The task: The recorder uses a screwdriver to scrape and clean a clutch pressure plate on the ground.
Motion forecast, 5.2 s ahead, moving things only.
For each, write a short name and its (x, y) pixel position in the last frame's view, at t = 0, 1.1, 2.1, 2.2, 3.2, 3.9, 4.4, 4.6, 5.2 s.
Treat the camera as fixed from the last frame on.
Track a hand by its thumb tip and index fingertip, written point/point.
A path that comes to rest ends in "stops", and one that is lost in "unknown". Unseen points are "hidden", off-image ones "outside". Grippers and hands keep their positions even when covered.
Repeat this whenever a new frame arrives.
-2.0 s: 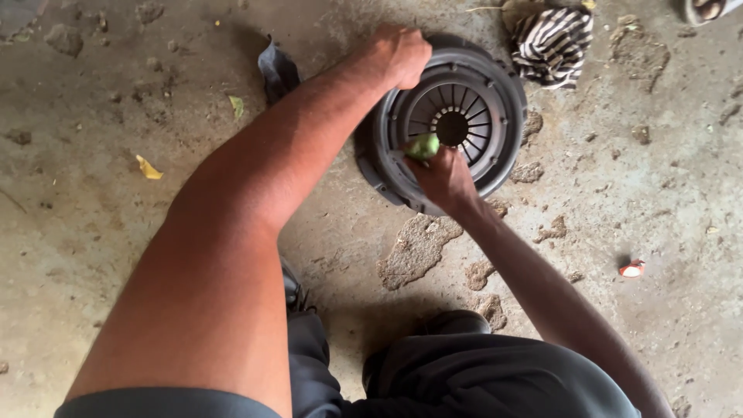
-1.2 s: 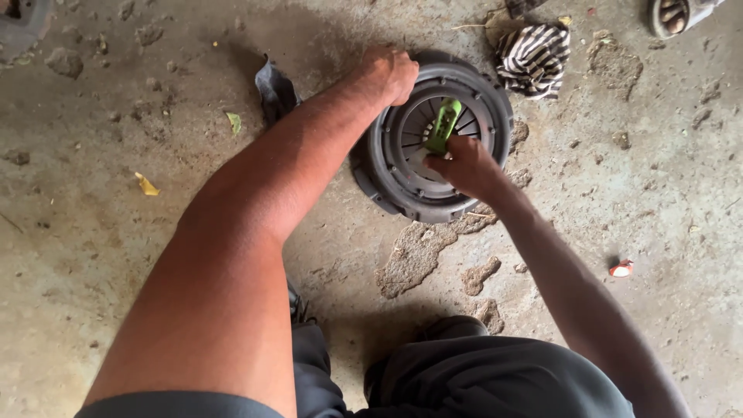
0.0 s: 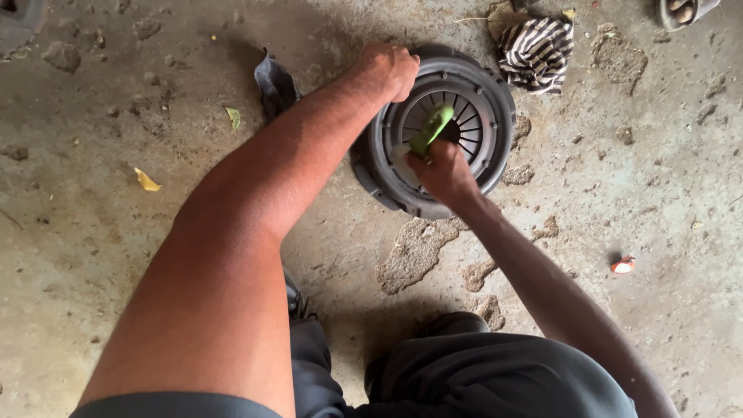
green-handled scraper: (426, 137) (406, 160) (394, 181) (404, 168) (497, 110) (426, 141) (426, 140) (417, 170) (437, 142)
left hand: (391, 87)/(413, 58) (392, 88)/(410, 57) (392, 86)/(411, 55) (392, 89)/(400, 68) (404, 97)/(418, 80) (412, 98)/(409, 94) (406, 100)/(406, 95) stops
right hand: (414, 158)/(414, 165) (410, 167)/(411, 165) (409, 184)/(406, 180) (415, 176)/(412, 173) (476, 117)/(469, 114) (448, 135)/(447, 123) (441, 132)/(436, 120) (418, 145)/(398, 131) (429, 141)/(422, 119)

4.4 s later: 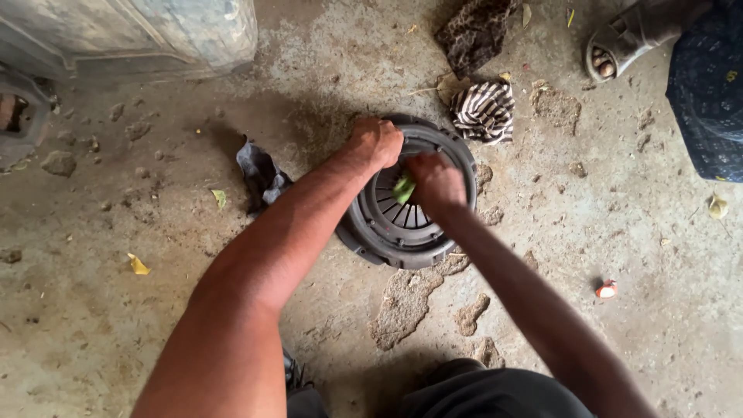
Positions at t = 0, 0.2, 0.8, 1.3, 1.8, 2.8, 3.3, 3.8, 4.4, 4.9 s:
green-handled scraper: (404, 188) (399, 217) (409, 190) (407, 210) (411, 248) (471, 186) (472, 162) (469, 212) (482, 204) (454, 204)
left hand: (382, 156)/(381, 151) (381, 155)/(381, 151) (380, 153)/(379, 151) (380, 154)/(383, 148) (377, 156)/(379, 148) (379, 153)/(385, 129) (376, 164)/(376, 153) (380, 160)/(381, 145) (378, 160)/(385, 138) (375, 156)/(390, 127)
right hand: (417, 180)/(411, 170) (397, 194)/(378, 184) (407, 189)/(398, 170) (413, 199)/(376, 186) (417, 239)/(396, 223) (460, 208)/(457, 205) (461, 168)/(459, 162) (446, 219)/(442, 214) (441, 217)/(439, 213) (410, 219)/(409, 213)

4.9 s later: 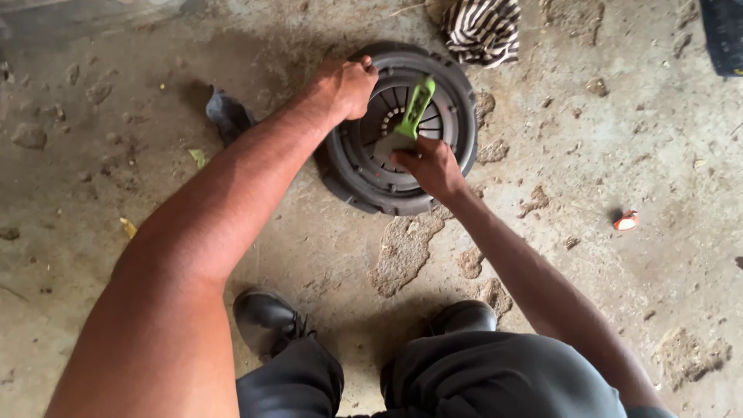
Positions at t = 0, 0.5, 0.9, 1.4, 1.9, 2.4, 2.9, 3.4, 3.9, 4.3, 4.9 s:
green-handled scraper: (409, 127) (470, 126) (527, 165) (354, 257) (362, 211) stops
black-and-white striped cloth: (482, 30) (482, 30) (482, 30) (482, 30) (474, 46) (516, 4) (461, 41) (421, 51) (383, 61) (392, 176) (399, 169)
blue-grey rag: (230, 116) (230, 116) (230, 116) (230, 116) (221, 146) (213, 65) stops
left hand: (353, 92)/(369, 58) (362, 98)/(376, 69) (374, 111)/(385, 92) (323, 72)/(326, 70) (255, 138)/(231, 126) (374, 38)/(370, 2) (391, 49)/(400, 39) (357, 42)/(363, 28) (359, 31)/(366, 24) (373, 55)/(377, 50) (368, 60)/(376, 48)
right hand: (394, 159)/(393, 153) (446, 155)/(443, 145) (504, 189)/(506, 172) (396, 244)/(389, 239) (490, 47)/(496, 41) outside (461, 49)/(460, 18) (373, 100)/(349, 82) (399, 80)/(385, 50) (417, 178)/(396, 173) (418, 173)/(394, 164)

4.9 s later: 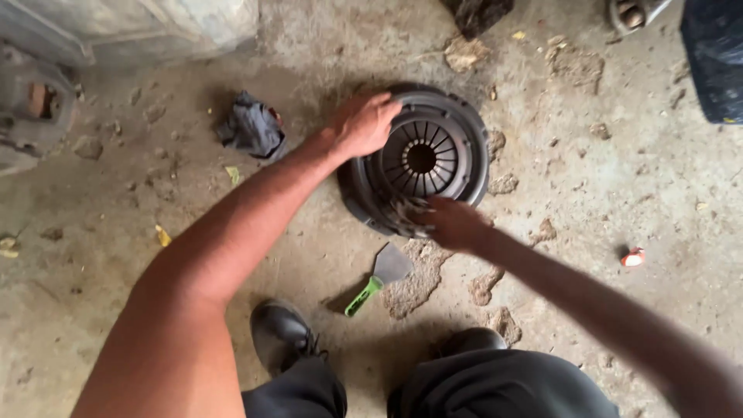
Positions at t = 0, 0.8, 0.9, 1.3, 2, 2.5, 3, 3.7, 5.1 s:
black-and-white striped cloth: (412, 216) (420, 126) (384, 146) (480, 133) (447, 103) (447, 121) (462, 188) (414, 158) (417, 193)
left hand: (387, 120)/(395, 109) (377, 91)/(383, 67) (381, 95)/(388, 72) (381, 109)/(391, 90) (383, 124)/(396, 83) (385, 127)/(396, 94) (377, 133)/(388, 104) (377, 142)/(386, 107) (381, 139)/(387, 107)
right hand: (431, 222)/(407, 212) (391, 160)/(373, 141) (379, 173)/(359, 159) (483, 140)/(497, 136) (461, 141)/(451, 132) (440, 153)/(419, 138) (430, 219)/(431, 211) (399, 177)/(386, 160) (410, 214)/(396, 204)

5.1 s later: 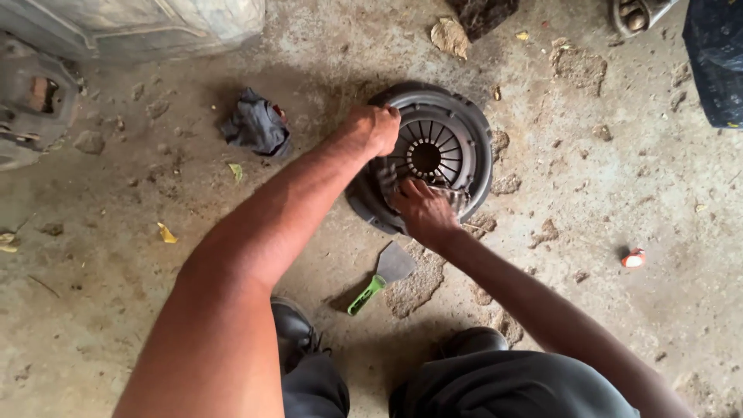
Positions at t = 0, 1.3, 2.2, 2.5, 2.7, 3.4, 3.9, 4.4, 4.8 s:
black-and-white striped cloth: (418, 189) (440, 196) (449, 199) (448, 201) (449, 201) (440, 206) (470, 210) (477, 201) (466, 203)
left hand: (383, 136)/(389, 104) (381, 139)/(391, 104) (380, 141)/(391, 110) (382, 145)/(392, 114) (381, 145)/(387, 114) (381, 148)/(390, 114) (408, 157)/(415, 148) (407, 155)/(404, 153) (399, 163)/(396, 155)
right hand: (409, 210)/(396, 200) (390, 200)/(384, 190) (400, 209)/(397, 205) (400, 221)/(398, 206) (402, 211)/(396, 204) (393, 211)/(389, 201) (426, 214)/(428, 206) (439, 203)/(438, 203) (423, 205)/(427, 198)

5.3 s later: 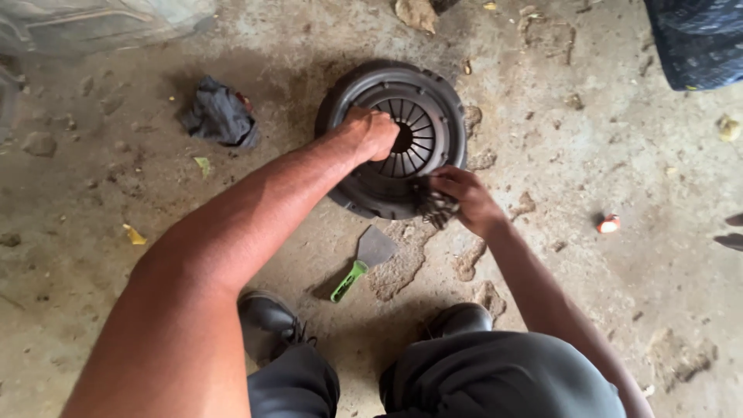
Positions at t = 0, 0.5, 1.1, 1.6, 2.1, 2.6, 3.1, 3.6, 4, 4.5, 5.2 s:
black-and-white striped cloth: (434, 200) (470, 184) (446, 161) hidden hidden hidden hidden (436, 181) (445, 182) (492, 160) (456, 129)
left hand: (376, 147)/(377, 145) (365, 154)/(365, 149) (401, 166)/(417, 140) (397, 164)/(410, 144) (391, 164)/(400, 147) (387, 159)/(393, 147) (395, 165)/(410, 143) (393, 168)/(410, 140) (392, 163)/(408, 137) (388, 160)/(400, 147) (402, 152)/(401, 151)
right hand: (431, 184)/(424, 184) (485, 165)/(477, 163) (435, 166)/(435, 164) (432, 172)/(431, 162) (430, 175)/(433, 159) (445, 156)/(447, 152) (438, 175)/(436, 162) (413, 198)/(402, 187) (412, 196)/(406, 187) (524, 140)/(511, 127) (438, 151)/(442, 132)

